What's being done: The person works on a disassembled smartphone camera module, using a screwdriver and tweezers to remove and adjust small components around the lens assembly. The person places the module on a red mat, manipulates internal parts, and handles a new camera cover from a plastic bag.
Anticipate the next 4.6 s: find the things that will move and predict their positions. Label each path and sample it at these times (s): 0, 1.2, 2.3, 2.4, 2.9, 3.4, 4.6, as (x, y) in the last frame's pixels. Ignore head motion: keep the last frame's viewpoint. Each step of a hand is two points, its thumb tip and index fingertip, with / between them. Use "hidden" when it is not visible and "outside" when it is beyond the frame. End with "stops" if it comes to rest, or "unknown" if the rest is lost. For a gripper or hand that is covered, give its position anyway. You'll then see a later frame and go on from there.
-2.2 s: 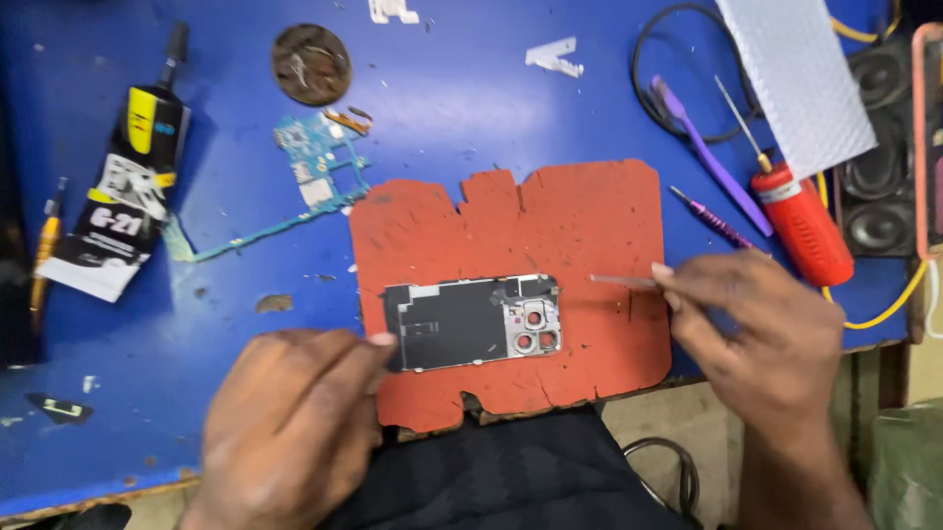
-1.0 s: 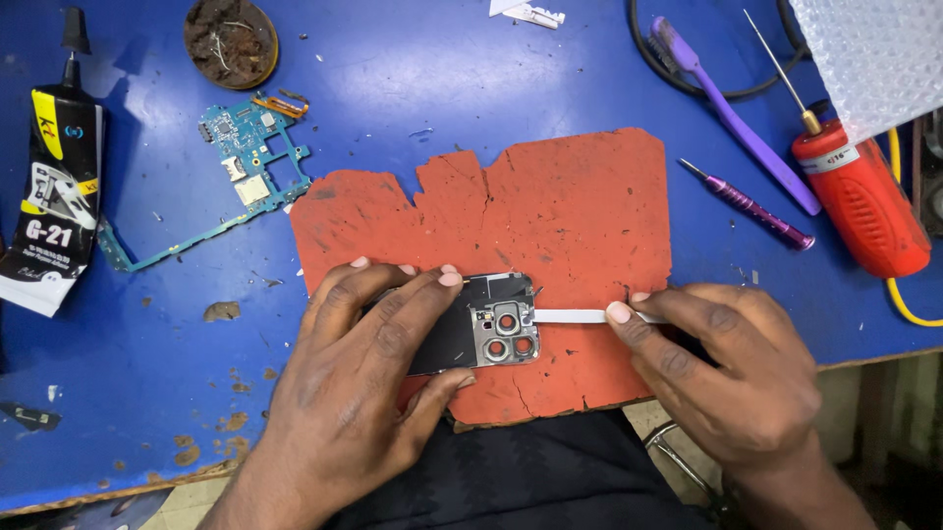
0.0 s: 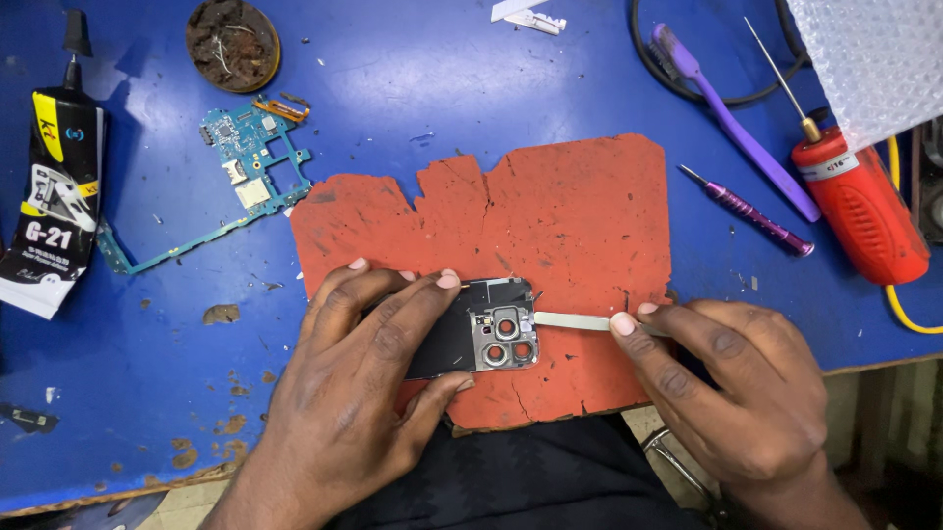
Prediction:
silver tweezers: (648, 327) (704, 300) (672, 326) (673, 327) (669, 331) (676, 325) (674, 340)
left hand: (466, 380)/(447, 276) (460, 381)/(442, 276) (461, 382)/(445, 278) (461, 383)/(445, 279) (460, 380)/(442, 277) (462, 381)/(448, 314) (460, 376)/(446, 317)
right hand: (628, 339)/(623, 317) (667, 320)/(695, 280) (629, 330)/(666, 310) (630, 331)/(665, 311) (628, 335)/(666, 313) (638, 327)/(674, 309) (633, 336)/(682, 322)

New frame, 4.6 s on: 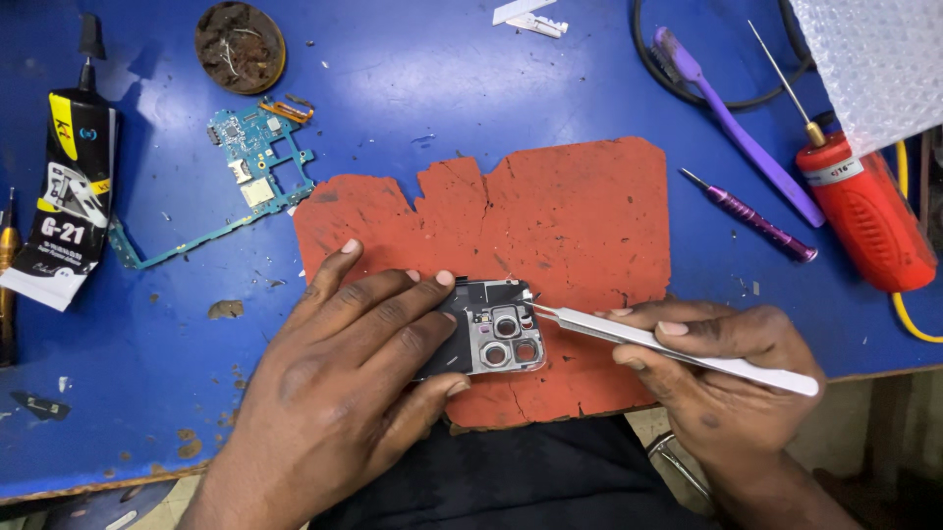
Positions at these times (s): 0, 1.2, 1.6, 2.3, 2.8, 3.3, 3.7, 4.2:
black phone back plate with metal camera bracket: (451, 333) (448, 337) (445, 338) (436, 333) stops
silver tweezers: (676, 349) (668, 373) (655, 387) (619, 367) (594, 354) (581, 370) (586, 366) (589, 355)
right hand: (635, 344)/(684, 330) (621, 371)/(644, 345) (612, 388)/(655, 364) (541, 361)/(539, 319) (538, 336)/(522, 309) (529, 347)/(534, 314) (532, 338)/(541, 309) (531, 333)/(548, 311)

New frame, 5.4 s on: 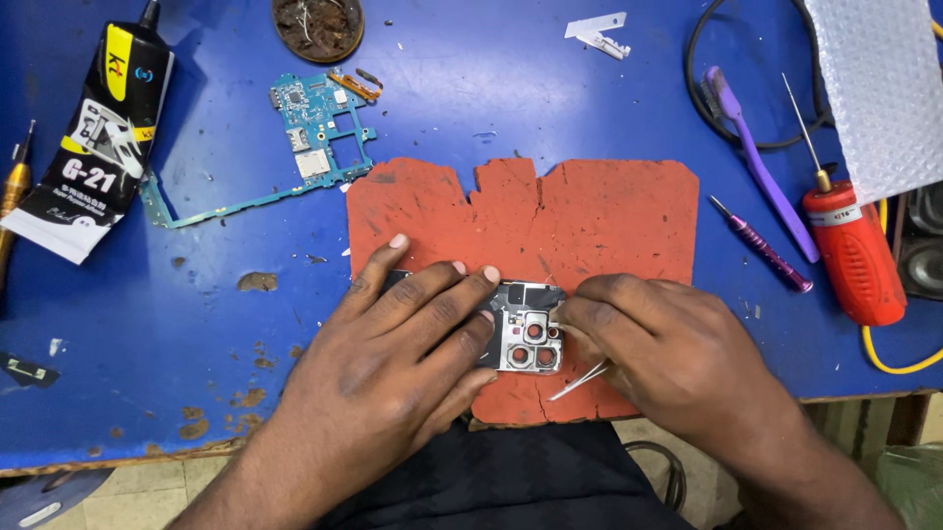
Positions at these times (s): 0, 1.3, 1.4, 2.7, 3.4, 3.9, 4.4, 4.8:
black phone back plate with metal camera bracket: (474, 322) (475, 322) (475, 323) (479, 323) (480, 327) (524, 343) (532, 384) (560, 360)
silver tweezers: (625, 355) (628, 359) (625, 360) (612, 345) (702, 357) (760, 346) (763, 335) (732, 416)
left hand: (486, 382)/(484, 326) (485, 380)/(484, 326) (486, 381)/(484, 326) (487, 383)/(485, 328) (490, 386)/(482, 328) (552, 380)/(537, 376) (543, 383)/(552, 314) (554, 363)/(564, 310)
right hand: (575, 338)/(570, 309) (576, 344)/(566, 310) (579, 344)/(565, 309) (583, 337)/(565, 303) (632, 304)/(637, 284) (633, 333)/(630, 270) (641, 320)/(644, 267) (618, 334)/(677, 281)

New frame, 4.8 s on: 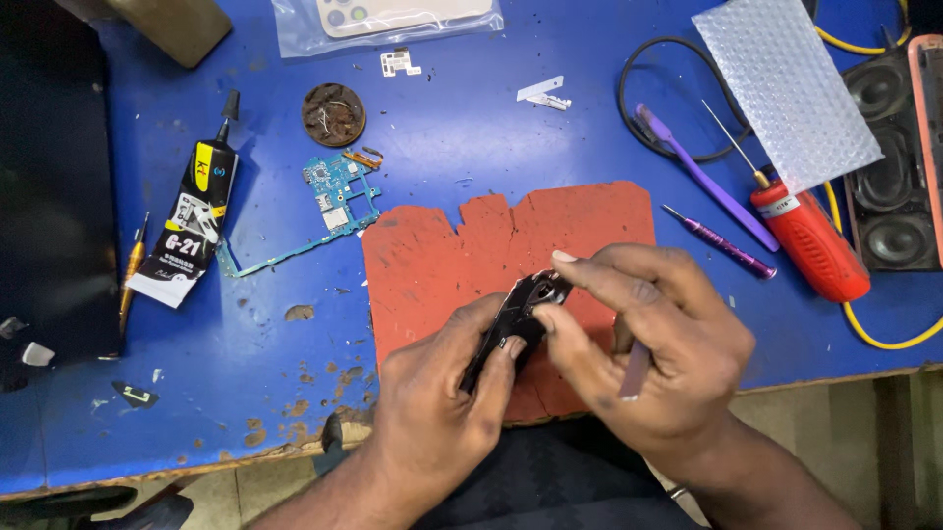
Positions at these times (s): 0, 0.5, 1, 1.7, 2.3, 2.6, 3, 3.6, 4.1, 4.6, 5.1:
black phone back plate with metal camera bracket: (508, 336) (510, 336) (512, 333) (511, 331) (505, 325) (505, 324) (508, 324) (505, 319) (505, 316) (508, 322) (508, 325)
silver tweezers: (639, 358) (628, 369) (637, 326) (589, 374) (604, 355) (598, 341) (592, 347) (588, 349) (580, 336) (576, 337) (561, 354)
left hand: (512, 345)/(510, 299) (512, 344)/(509, 299) (512, 341)/(511, 298) (511, 342)/(507, 298) (502, 336)/(497, 290) (499, 335)/(497, 291) (499, 334)/(497, 287) (495, 331)/(495, 278) (493, 330)/(494, 278) (495, 340)/(501, 296) (492, 342)/(504, 302)
right hand: (550, 310)/(572, 258) (537, 295)/(565, 266) (546, 292)/(566, 273) (520, 310)/(557, 295) (531, 296)/(543, 262) (526, 292)/(538, 273) (521, 303)/(535, 289) (514, 296)/(524, 257) (516, 288)/(522, 263) (514, 298)/(532, 286) (508, 307)/(535, 291)

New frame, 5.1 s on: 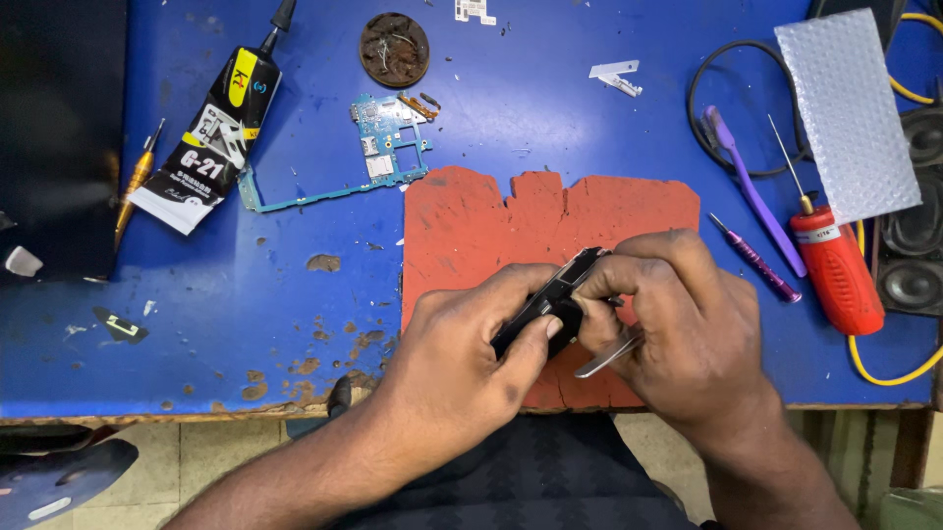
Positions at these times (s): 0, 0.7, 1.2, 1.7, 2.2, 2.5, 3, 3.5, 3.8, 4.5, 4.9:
black phone back plate with metal camera bracket: (547, 309) (540, 312) (520, 306) (517, 312) (523, 313) (519, 314) stops
silver tweezers: (625, 346) (808, 312) (736, 362) (705, 402) (710, 390) (691, 381) (631, 157) outside outside outside outside
left hand: (548, 324)/(563, 285) (544, 309)/(552, 264) (529, 322)/(522, 247) (524, 359)/(531, 261) (525, 360)/(531, 257) (527, 364)/(528, 263) (293, 378)/(309, 362) (285, 389)/(283, 367) (288, 381)/(284, 359) (288, 377)/(276, 351) (312, 430)/(316, 403)
right hand: (569, 290)/(605, 277) (852, 304)/(789, 263) (774, 359)/(709, 358) (639, 375)/(669, 362) (657, 366)/(681, 358) (662, 367)/(682, 359) (833, 152)/(807, 169) outside outside outside outside

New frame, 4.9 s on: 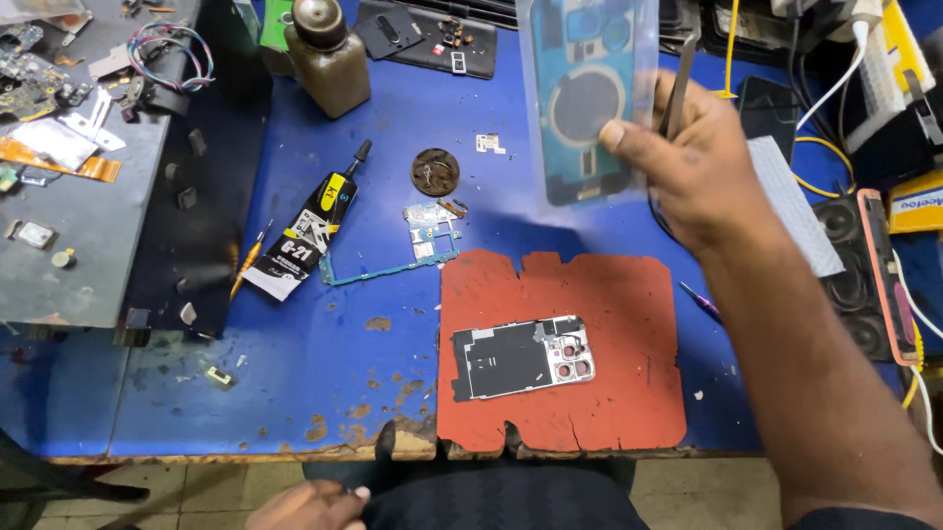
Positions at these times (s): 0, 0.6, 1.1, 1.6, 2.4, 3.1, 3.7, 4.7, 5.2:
black phone back plate with metal camera bracket: (523, 358) (523, 358) (523, 358) (523, 358) (523, 358) (523, 358) (523, 358) (549, 366) (547, 375)
silver tweezers: (678, 96) (610, 270) (778, 332) (766, 398) (745, 401) (748, 396) (756, 397) (771, 345) (771, 350)
new phone back cover in clear plastic bag: (586, 85) (494, 227) (387, 285) (380, 294) (395, 306) (390, 303) (374, 311) stops
left hand: (362, 502)/(366, 474) (486, 282)/(491, 255) (375, 301)/(366, 263) (368, 306)/(355, 284) (370, 314)/(366, 306) (367, 311)/(364, 301) (350, 342)/(338, 313) (555, 400)/(545, 319) (551, 402)/(544, 326)
right hand: (610, 133)/(601, 101) (559, 284)/(551, 240) (843, 289)/(770, 334) (847, 365)/(753, 400) (789, 380)/(744, 393) (798, 373)/(743, 387) (820, 367)/(745, 397) (770, 353)/(767, 345) (776, 370)/(782, 351)

